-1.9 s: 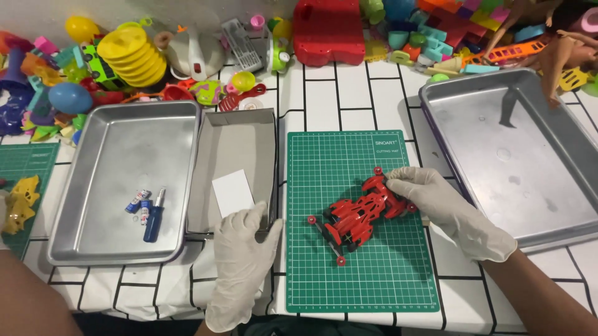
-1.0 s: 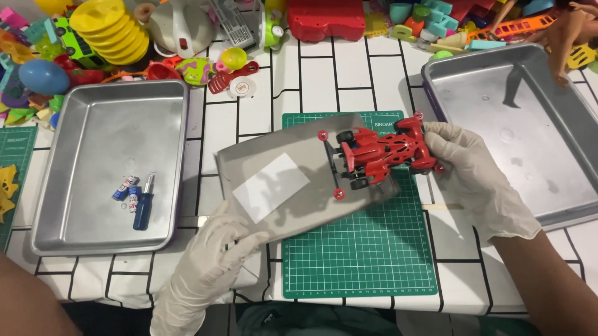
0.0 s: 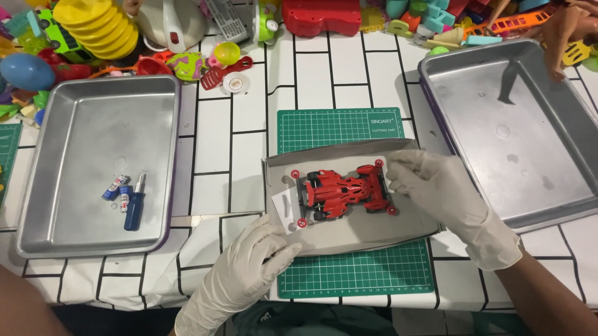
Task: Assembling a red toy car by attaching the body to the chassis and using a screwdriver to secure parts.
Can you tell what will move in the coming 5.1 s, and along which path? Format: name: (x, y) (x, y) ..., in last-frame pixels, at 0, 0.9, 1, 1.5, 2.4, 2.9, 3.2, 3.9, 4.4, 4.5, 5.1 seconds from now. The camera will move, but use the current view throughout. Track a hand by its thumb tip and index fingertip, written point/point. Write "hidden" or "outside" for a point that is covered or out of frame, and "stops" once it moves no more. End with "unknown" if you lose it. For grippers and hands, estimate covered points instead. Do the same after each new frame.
left hand: (292, 246)/(297, 242) (342, 212)/(348, 178) (342, 212)/(347, 181) (346, 208)/(354, 163) (348, 210)/(358, 156) (344, 214)/(355, 157) (349, 212)/(359, 154) (358, 227)/(358, 154) (269, 243)/(240, 183) (261, 244)/(238, 194) (267, 245)/(241, 204)
right hand: (395, 168)/(390, 156) (373, 215)/(353, 161) (372, 217)/(354, 163) (368, 220)/(356, 153) (373, 220)/(364, 145) (371, 221)/(362, 147) (372, 221)/(363, 147) (369, 225)/(361, 144) (386, 223)/(378, 139) (389, 223)/(377, 142) (396, 219)/(379, 148)

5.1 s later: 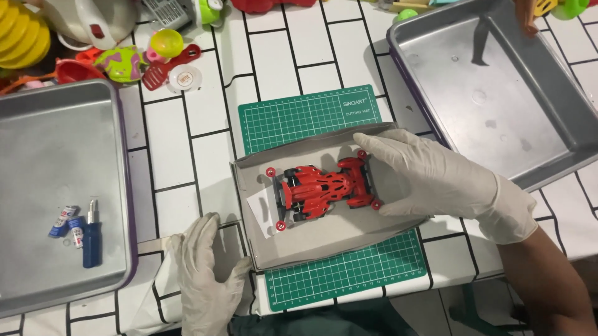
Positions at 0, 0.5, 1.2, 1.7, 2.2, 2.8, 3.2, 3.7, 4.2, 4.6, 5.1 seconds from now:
left hand: (249, 258)/(212, 219) (234, 268)/(214, 220) (272, 281)/(243, 222) (265, 276)/(236, 222) (256, 282)/(210, 212) (295, 201)/(292, 159) (309, 225)/(303, 157) (269, 212)/(269, 181) (275, 209)/(282, 171) (273, 204)/(286, 170) (277, 201)/(289, 159)
right hand: (382, 209)/(355, 137) (376, 201)/(357, 146) (281, 230)/(251, 162) (281, 230)/(244, 177) (364, 124)/(364, 92) (351, 223)/(343, 149) (347, 214)/(328, 153) (349, 213)/(328, 146) (349, 212)/(326, 146) (345, 210)/(328, 148) (344, 210)/(328, 150)

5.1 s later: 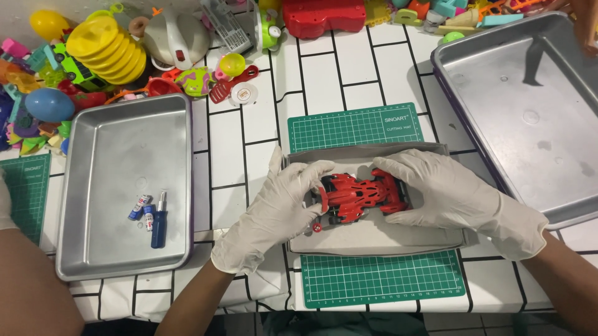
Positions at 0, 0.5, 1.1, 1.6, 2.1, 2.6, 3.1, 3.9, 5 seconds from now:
red toy car: (360, 196) (358, 197) (361, 198) (362, 197) (364, 199) (365, 200) (353, 183) (370, 189) (351, 200)
left hand: (321, 206)/(336, 168) (319, 218)/(337, 171) (358, 225)/(344, 172) (355, 231)/(353, 172) (364, 243)/(351, 165) (363, 214)/(374, 178) (351, 208)/(356, 156) (380, 225)/(375, 197) (364, 200)/(350, 154)
right hand: (385, 221)/(372, 162) (385, 220)/(372, 163) (384, 224)/(374, 162) (386, 225)/(372, 162) (386, 226)/(372, 165) (388, 222)/(376, 163) (398, 185)/(388, 159) (395, 179)/(386, 173) (385, 195)/(381, 163)

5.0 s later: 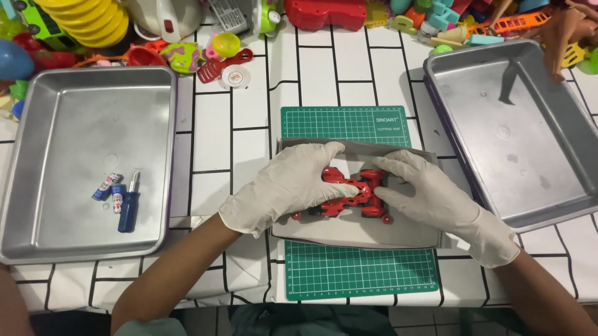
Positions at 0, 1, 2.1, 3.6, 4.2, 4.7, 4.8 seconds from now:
red toy car: (341, 194) (341, 191) (339, 190) (357, 181) (355, 146) (329, 124) (329, 125)
left hand: (357, 194)/(344, 149) (342, 199)/(332, 174) (352, 216)/(324, 167) (364, 193)/(368, 174) (350, 153)/(347, 141) (341, 136)/(334, 119) (341, 135)/(334, 114)
right hand: (374, 192)/(372, 160) (395, 173)/(381, 148) (388, 192)/(382, 161) (372, 179)/(379, 144) (405, 168)/(414, 139) (380, 190)/(372, 154) (382, 186)/(381, 170)

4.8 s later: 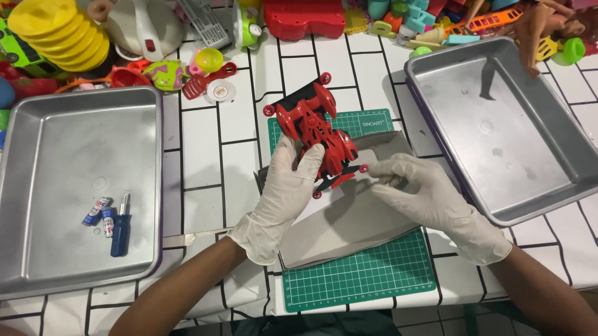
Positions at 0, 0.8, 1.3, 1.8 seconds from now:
red toy car: (316, 136) (324, 148) stops
left hand: (328, 146)/(320, 125) (336, 152)/(325, 138) (340, 155)/(327, 135) (335, 159)/(325, 132)
right hand: (374, 192)/(371, 176) (357, 261)/(334, 197) (356, 277)/(325, 224) (352, 273)/(330, 222)

